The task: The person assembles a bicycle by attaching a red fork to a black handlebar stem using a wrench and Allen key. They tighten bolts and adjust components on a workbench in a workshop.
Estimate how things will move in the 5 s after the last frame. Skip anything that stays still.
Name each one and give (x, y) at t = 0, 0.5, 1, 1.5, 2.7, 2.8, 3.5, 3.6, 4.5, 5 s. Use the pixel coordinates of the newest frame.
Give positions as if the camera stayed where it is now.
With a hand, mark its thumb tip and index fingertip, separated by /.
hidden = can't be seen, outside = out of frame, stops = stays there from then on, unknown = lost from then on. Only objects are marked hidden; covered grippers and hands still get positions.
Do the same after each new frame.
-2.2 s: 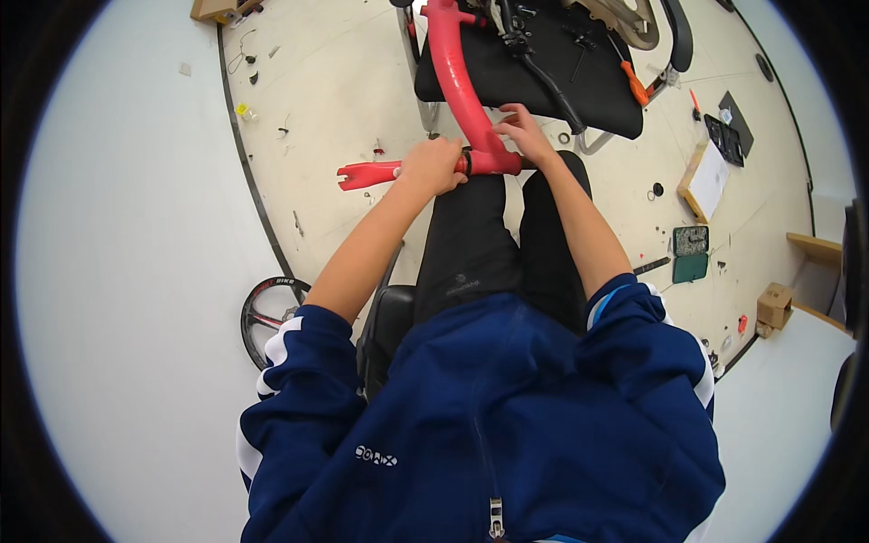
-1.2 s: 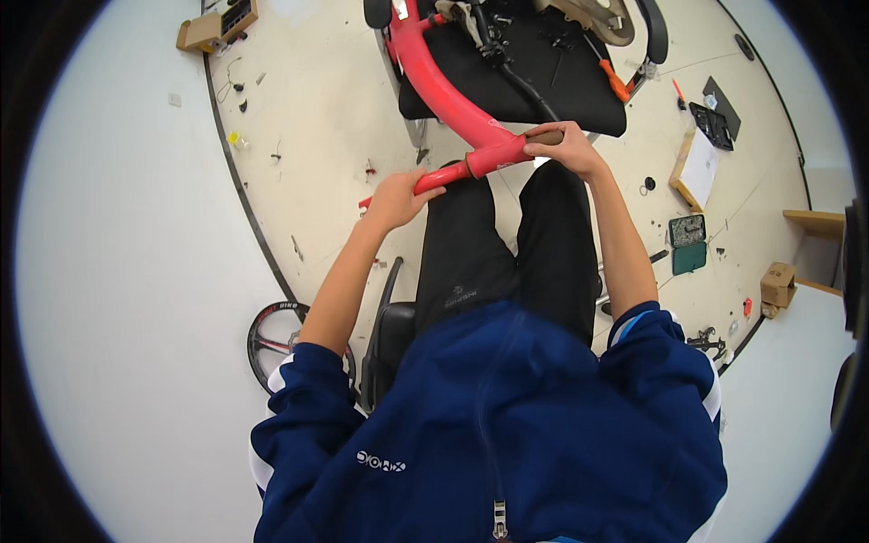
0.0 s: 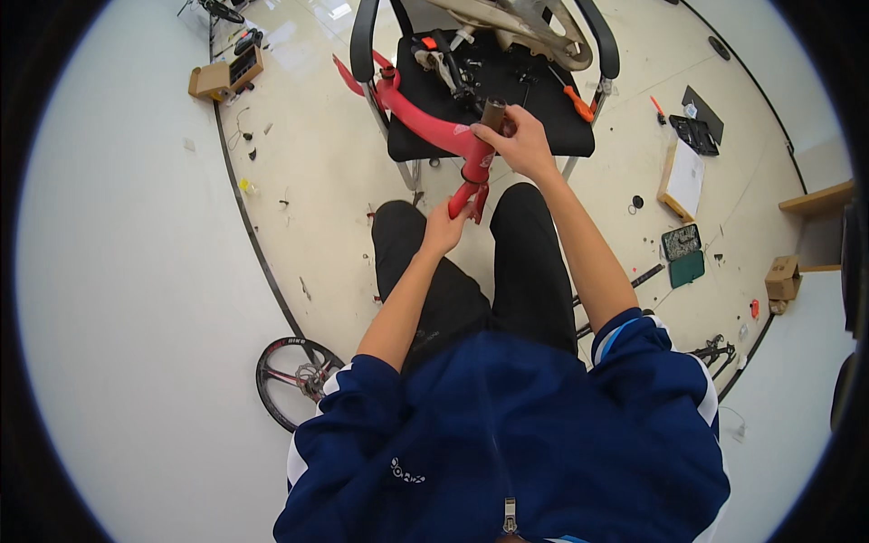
red bicycle frame: (425, 125) (411, 132) (403, 137) (402, 133) (397, 130) (397, 131) (394, 130) (397, 131) (398, 133) (396, 138)
red bicycle fork: (464, 195) (454, 209) (443, 210) (444, 216) (437, 210) (437, 211) (437, 213) (439, 219) (446, 178) (446, 177)
left hand: (471, 205)/(465, 207) (468, 218)/(459, 217) (463, 208)/(437, 187) (457, 217)/(441, 194) (457, 203)/(439, 167) (457, 201)/(441, 168) (448, 213)/(430, 195) (450, 217)/(432, 200) (458, 188)/(441, 170) (456, 188)/(439, 168)
right hand: (474, 131)/(490, 123) (448, 161)/(464, 151) (450, 167)/(464, 157) (442, 178)/(456, 165) (443, 200)/(448, 176) (443, 200)/(449, 176) (470, 85)/(474, 76) (472, 87)/(472, 76) (458, 183)/(442, 162) (451, 193)/(454, 171)

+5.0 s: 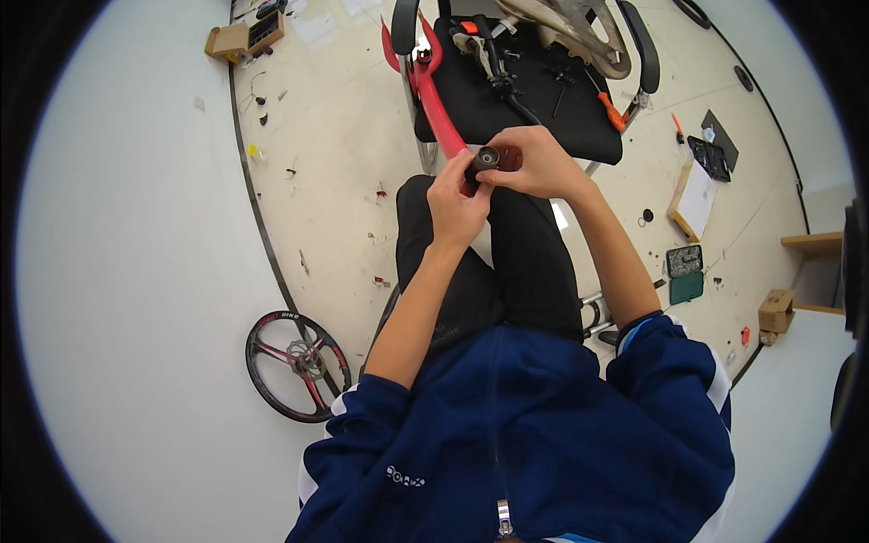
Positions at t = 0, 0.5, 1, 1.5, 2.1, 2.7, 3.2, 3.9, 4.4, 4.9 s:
red bicycle fork: (483, 163) (477, 155) (476, 160) (479, 170) (478, 195) (480, 188) (478, 179) (486, 182) (495, 182) (496, 181)
black handlebar with stem: (504, 86) (504, 86) (504, 86) (504, 86) (507, 90) (510, 92) (515, 125) (512, 137) stops
left hand: (492, 175)/(477, 152) (492, 164)/(475, 146) (489, 174)/(468, 150) (493, 186)/(449, 150) (483, 198)/(448, 155) (486, 195)/(450, 152) (491, 189)/(450, 148) (489, 190)/(451, 149) (495, 189)/(458, 148) (496, 188)/(458, 149)
right hand: (488, 179)/(492, 158) (478, 156)/(487, 139) (477, 156)/(486, 140) (468, 173)/(474, 153) (528, 115)/(537, 112) (532, 124)/(547, 120) (543, 166)/(566, 160) (541, 182)/(552, 170) (554, 194)/(552, 159) (554, 183)/(549, 149)

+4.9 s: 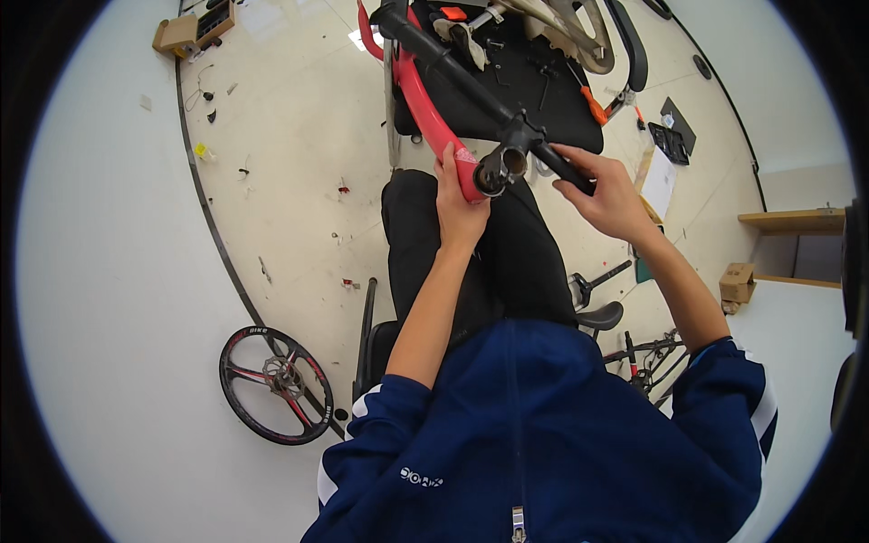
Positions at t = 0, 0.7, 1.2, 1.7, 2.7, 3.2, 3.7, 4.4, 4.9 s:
red bicycle fork: (489, 176) (491, 176) (489, 176) (490, 176) (488, 187) (462, 168) (472, 194) (461, 209) (449, 202)
black handlebar with stem: (521, 134) (529, 130) (521, 136) (604, 97) (521, 74) (523, 84) stops
left hand: (486, 184)/(449, 143) (485, 186)/(450, 141) (482, 186)/(447, 141) (486, 181)/(447, 142) (481, 187)/(445, 147) (474, 184)/(439, 140) (477, 202)/(445, 153) (478, 213)/(445, 161) (455, 209)/(435, 192)
right hand: (562, 182)/(556, 147) (565, 183)/(558, 144) (549, 163)/(539, 140) (589, 111)/(598, 136) (526, 127)/(533, 103) (442, 230)/(436, 201) (427, 222)/(431, 202) (433, 210)/(439, 198) (439, 212)/(445, 201)

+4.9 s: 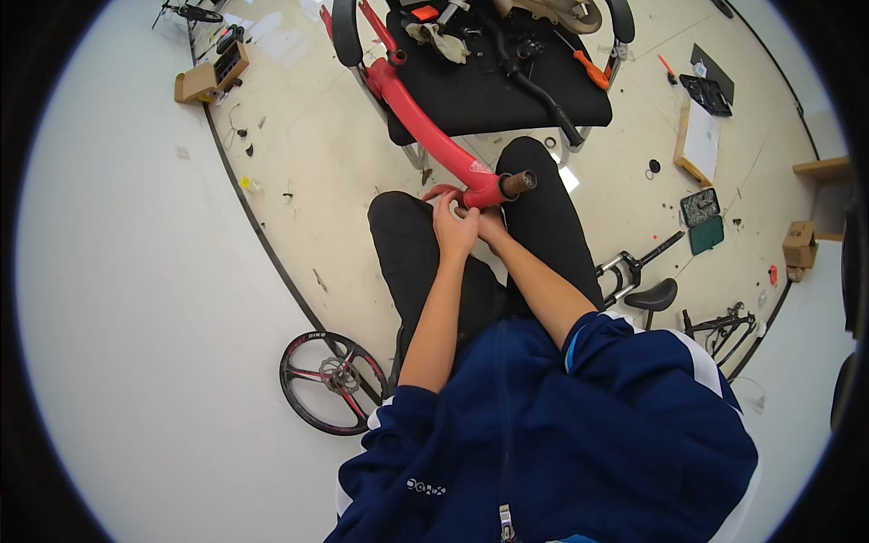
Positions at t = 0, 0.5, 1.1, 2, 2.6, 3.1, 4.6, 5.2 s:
red bicycle frame: (421, 126) (427, 129) (413, 126) (416, 122) (417, 124) (409, 123) (474, 86) (472, 75)
red bicycle fork: (464, 200) (469, 199) (465, 197) (475, 202) (472, 206) (464, 206) (360, 259) (370, 272)
left hand: (469, 207)/(449, 192) (460, 185)/(475, 197) (459, 184)/(483, 187) (464, 187)/(485, 189) (463, 188)/(482, 198) (457, 190)/(476, 207) (351, 253)/(363, 269) (370, 274)/(374, 277)
right hand: (456, 211)/(463, 198) (471, 219)/(474, 209) (458, 181)/(461, 160) (471, 165)/(473, 140) (474, 163)/(476, 140) (472, 164)/(473, 140) (554, 91)/(554, 97) (560, 88)/(560, 98)

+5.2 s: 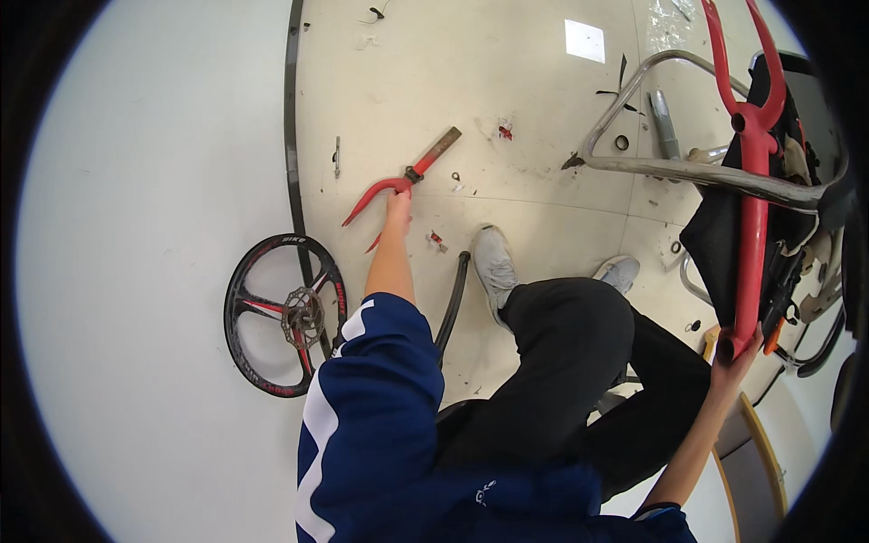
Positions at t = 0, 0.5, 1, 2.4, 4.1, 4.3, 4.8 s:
red bicycle frame: (754, 224) (736, 238) (742, 241) (781, 253) stops
black handlebar with stem: (774, 280) (774, 280) (774, 280) (774, 280) (787, 322) (780, 358) (765, 385)
left hand: (405, 185)/(404, 187) (502, 178)/(502, 174) (723, 249)/(696, 231) (774, 284)/(757, 267) (780, 292)/(780, 281) (770, 338)/(781, 310) (743, 384)/(766, 358)
right hand: (760, 323)/(749, 317) (738, 307)/(727, 294) (726, 316)/(723, 302) (788, 287)/(783, 270) (774, 283)/(772, 273) (771, 277)/(772, 266) (752, 251)/(758, 239)

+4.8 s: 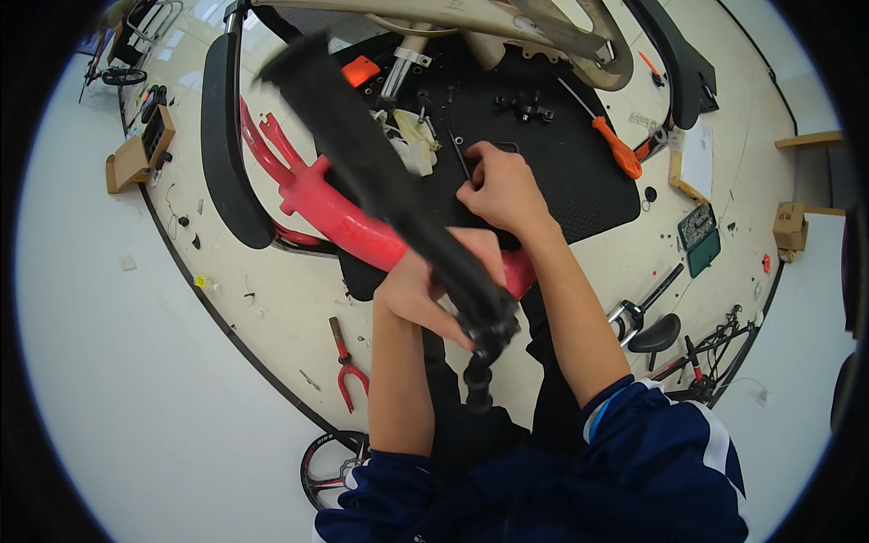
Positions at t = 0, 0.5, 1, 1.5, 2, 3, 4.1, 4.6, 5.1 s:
black handlebar with stem: (489, 323) (461, 266) (463, 223) (483, 205) (488, 195) (505, 238) (488, 220) (501, 216) (503, 212)
long Allen key: (460, 157) (511, 196) (507, 194) (497, 227) hidden hidden hidden (387, 270) (452, 194)
left hand: (469, 348)/(497, 279) (488, 270)/(479, 214) (439, 165)/(462, 185) (469, 160)/(481, 180) (474, 156)/(482, 175) (501, 179)/(529, 208) (445, 152)/(489, 185) (470, 151)/(507, 185) (456, 148)/(497, 174)
right hand: (471, 178)/(471, 157) (484, 154)/(482, 153) (499, 142)/(489, 135) (509, 186)/(506, 184) (504, 184)/(500, 174) (515, 211)/(533, 180) (537, 142)/(528, 142) (515, 193)/(494, 185) (532, 220)/(524, 214)

